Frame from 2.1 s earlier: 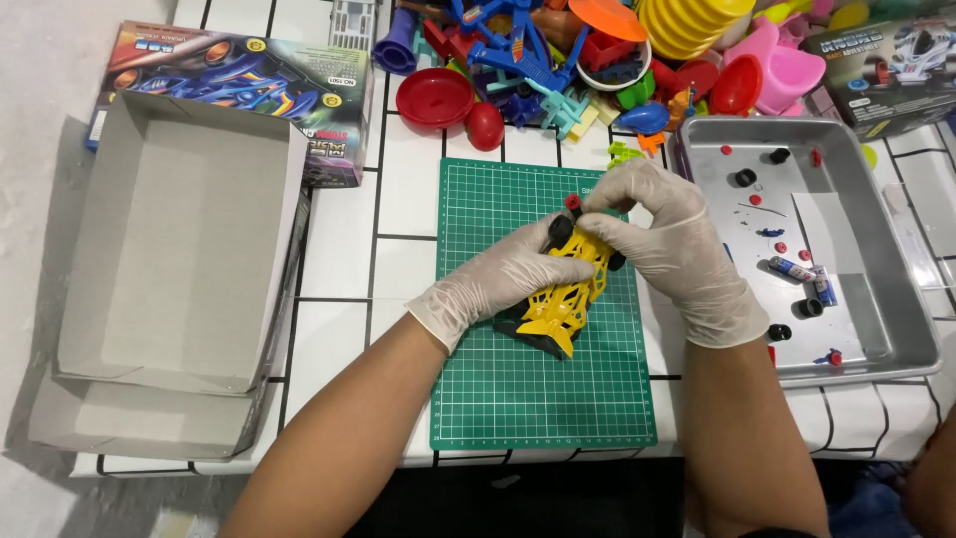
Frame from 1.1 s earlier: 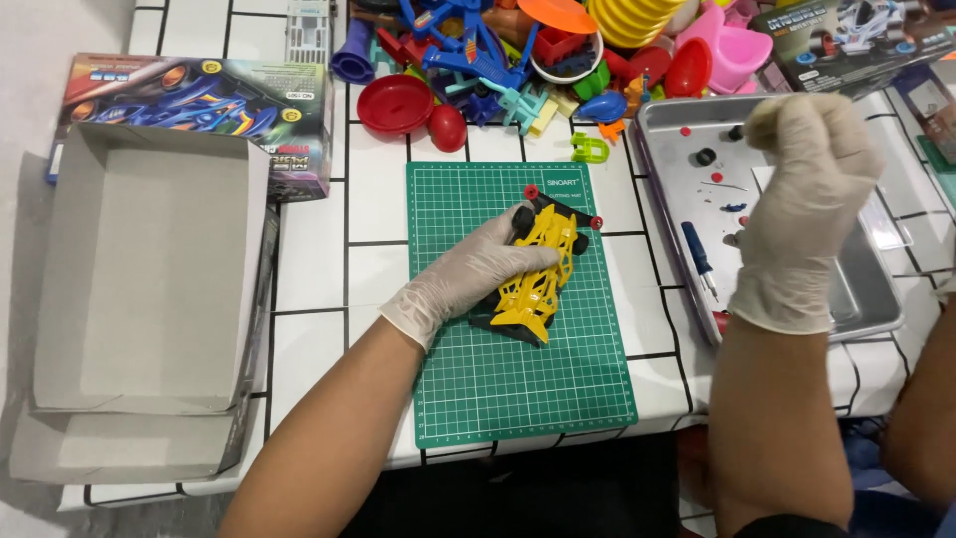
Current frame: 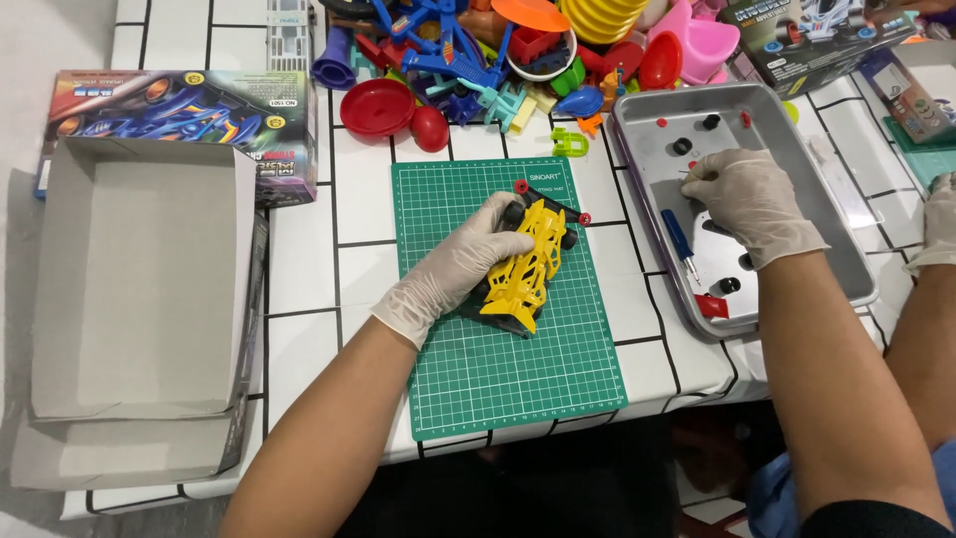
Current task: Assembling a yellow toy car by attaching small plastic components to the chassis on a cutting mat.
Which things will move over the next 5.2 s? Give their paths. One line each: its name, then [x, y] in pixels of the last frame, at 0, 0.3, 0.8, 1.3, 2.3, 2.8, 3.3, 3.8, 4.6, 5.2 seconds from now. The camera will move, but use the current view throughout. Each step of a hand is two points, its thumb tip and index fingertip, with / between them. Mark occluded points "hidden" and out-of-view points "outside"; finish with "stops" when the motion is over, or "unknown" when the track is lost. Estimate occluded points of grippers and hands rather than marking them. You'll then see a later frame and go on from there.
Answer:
yellow toy car with black chassis: [524, 265] [525, 265] [524, 278] [525, 273] [526, 277] [526, 279] [526, 278] [526, 279] [481, 243] [476, 294]
small red plastic roller: [520, 185] [523, 186] [530, 197] [530, 198] [529, 199] [530, 199] [531, 199] [531, 200] [476, 165] [498, 224]
tiny metal screw: [684, 175] [646, 175] [561, 177] hidden hidden hidden hidden hidden hidden hidden
left hand: [534, 241]/[533, 218] [534, 240]/[535, 216] [546, 263]/[556, 224] [547, 258]/[556, 205] [552, 256]/[554, 200] [549, 251]/[548, 195] [550, 254]/[553, 199] [551, 254]/[550, 199] [493, 221]/[496, 181] [496, 277]/[505, 234]
right hand: [690, 190]/[684, 194] [677, 170]/[673, 180] [568, 181]/[567, 175] [534, 194]/[532, 191] [533, 193]/[536, 189] [533, 191]/[539, 188] [536, 197]/[534, 190] [537, 201]/[534, 191] [579, 177]/[566, 165] [548, 246]/[537, 234]

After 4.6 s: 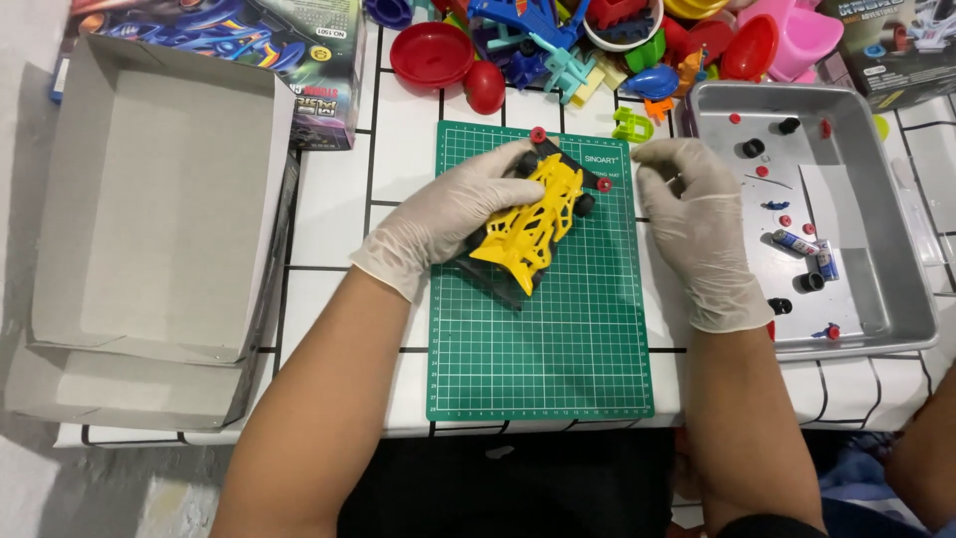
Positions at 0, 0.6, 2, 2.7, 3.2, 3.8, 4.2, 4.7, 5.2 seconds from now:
yellow toy car with black chassis: [529, 221] [514, 276] [509, 285] [510, 287] [516, 287] stops
small red plastic roller: [538, 134] [551, 204] [549, 214] stops
left hand: [549, 200]/[555, 156] [542, 262]/[554, 216] [530, 269]/[552, 222] [532, 270]/[548, 222] [534, 272]/[551, 226] [540, 272]/[549, 230] [540, 277]/[550, 234] [534, 268]/[549, 237] [534, 267]/[551, 234]
right hand: [644, 165]/[634, 149] [594, 234]/[584, 220] [566, 217]/[572, 211] [585, 207]/[595, 191] [561, 215]/[564, 204] [554, 217]/[553, 211] stops

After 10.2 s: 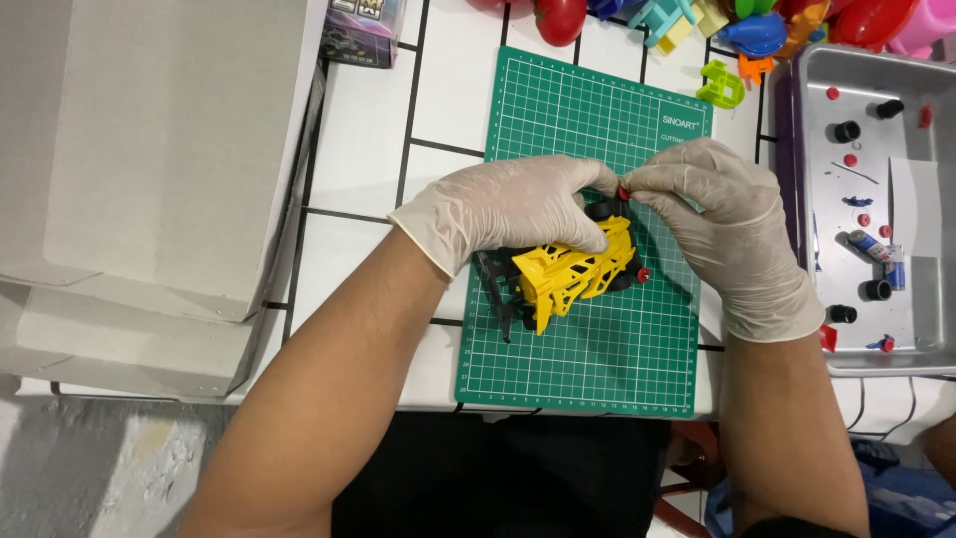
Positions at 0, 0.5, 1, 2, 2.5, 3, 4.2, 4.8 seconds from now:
yellow toy car with black chassis: [574, 269] [575, 269] [573, 270] [573, 269] [573, 270] [586, 245] [624, 146] [608, 146]
small red plastic roller: [624, 193] [624, 193] [621, 191] [623, 192] [622, 190] [626, 160] [593, 48] [577, 51]
left hand: [607, 250]/[617, 205] [607, 249]/[618, 209] [609, 248]/[619, 203] [611, 249]/[622, 203] [609, 251]/[619, 204] [639, 232]/[609, 175] [649, 138]/[613, 84] [639, 140]/[600, 84]
right hand: [631, 193]/[630, 178] [630, 190]/[634, 183] [630, 191]/[635, 176] [634, 195]/[634, 178] [628, 188]/[637, 178] [702, 143]/[700, 115] [617, 168]/[613, 191] [680, 130]/[666, 130]

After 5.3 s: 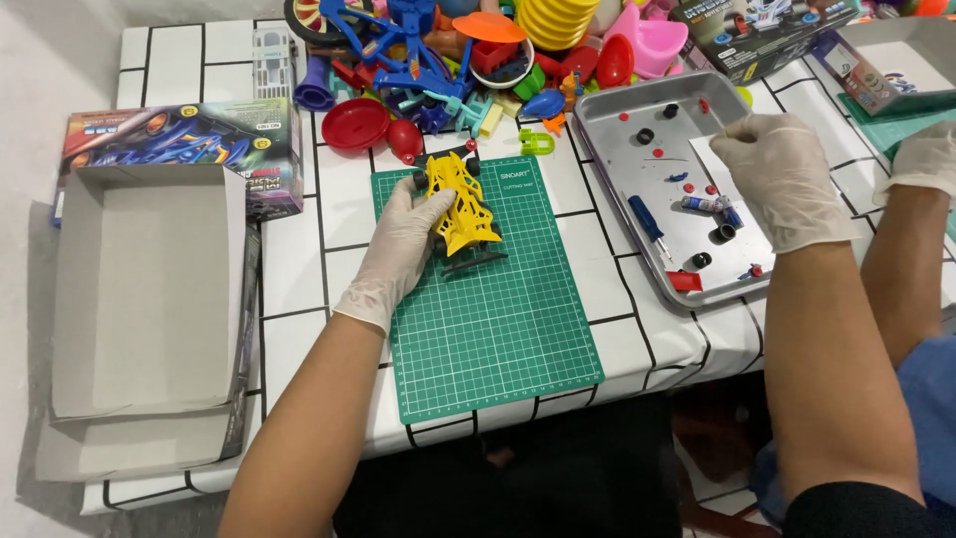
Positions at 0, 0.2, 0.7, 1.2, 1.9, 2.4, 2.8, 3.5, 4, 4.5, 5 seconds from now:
yellow toy car with black chassis: [459, 206] [458, 207] [459, 203] [433, 183] [433, 187] [436, 186] [435, 186] [425, 182] [456, 196] stops
small red plastic roller: [409, 158] [409, 158] [411, 153] [374, 146] [377, 150] [379, 147] [377, 147] [369, 147] hidden hidden hidden
small red plastic roller: [711, 190] [711, 190] [657, 190] [574, 188] [494, 226] [487, 230] [484, 230] [483, 225] [505, 246] stops
left hand: [447, 189]/[437, 173] [446, 188]/[436, 172] [454, 197]/[438, 174] [429, 183]/[415, 164] [444, 187]/[414, 165] [446, 188]/[417, 165] [444, 185]/[416, 163] [436, 182]/[411, 161] [465, 198]/[445, 173] [458, 197]/[460, 178] [460, 197]/[459, 179]
right hand: [717, 143]/[716, 154] [714, 187]/[711, 185] [708, 193]/[710, 194] [576, 195]/[567, 176] [490, 237]/[486, 213] [488, 236]/[479, 216] [486, 238]/[477, 218] [489, 232]/[498, 215] [537, 187]/[540, 191] [657, 158]/[645, 155] [648, 171]/[642, 167]

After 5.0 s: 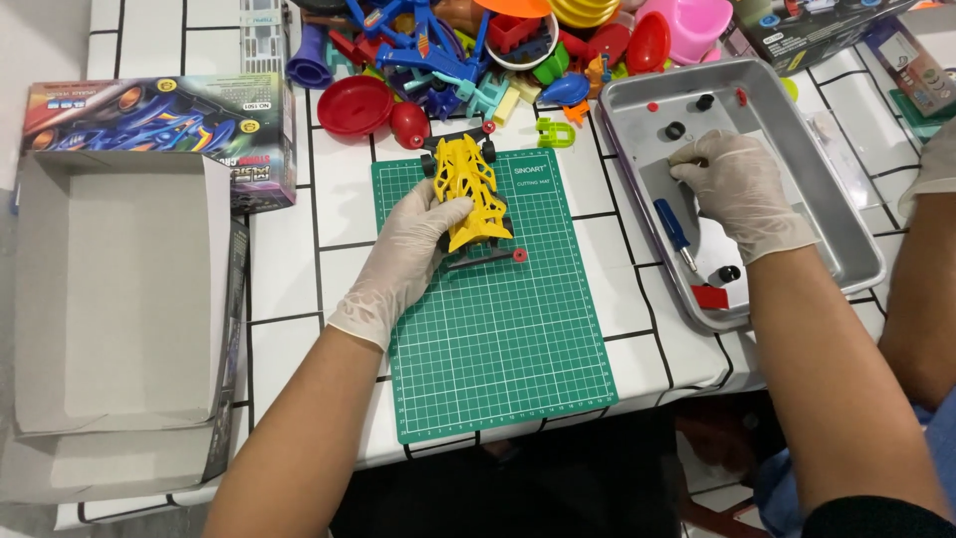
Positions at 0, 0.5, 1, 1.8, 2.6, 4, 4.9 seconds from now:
tiny metal screw: hidden [653, 142] [528, 219] [515, 233] [513, 233] hidden hidden
right hand: [676, 169]/[669, 164] [663, 149]/[657, 145] [531, 221]/[531, 214] [517, 233]/[516, 227] [513, 232]/[514, 229] [510, 238]/[518, 234] [519, 238]/[515, 231]

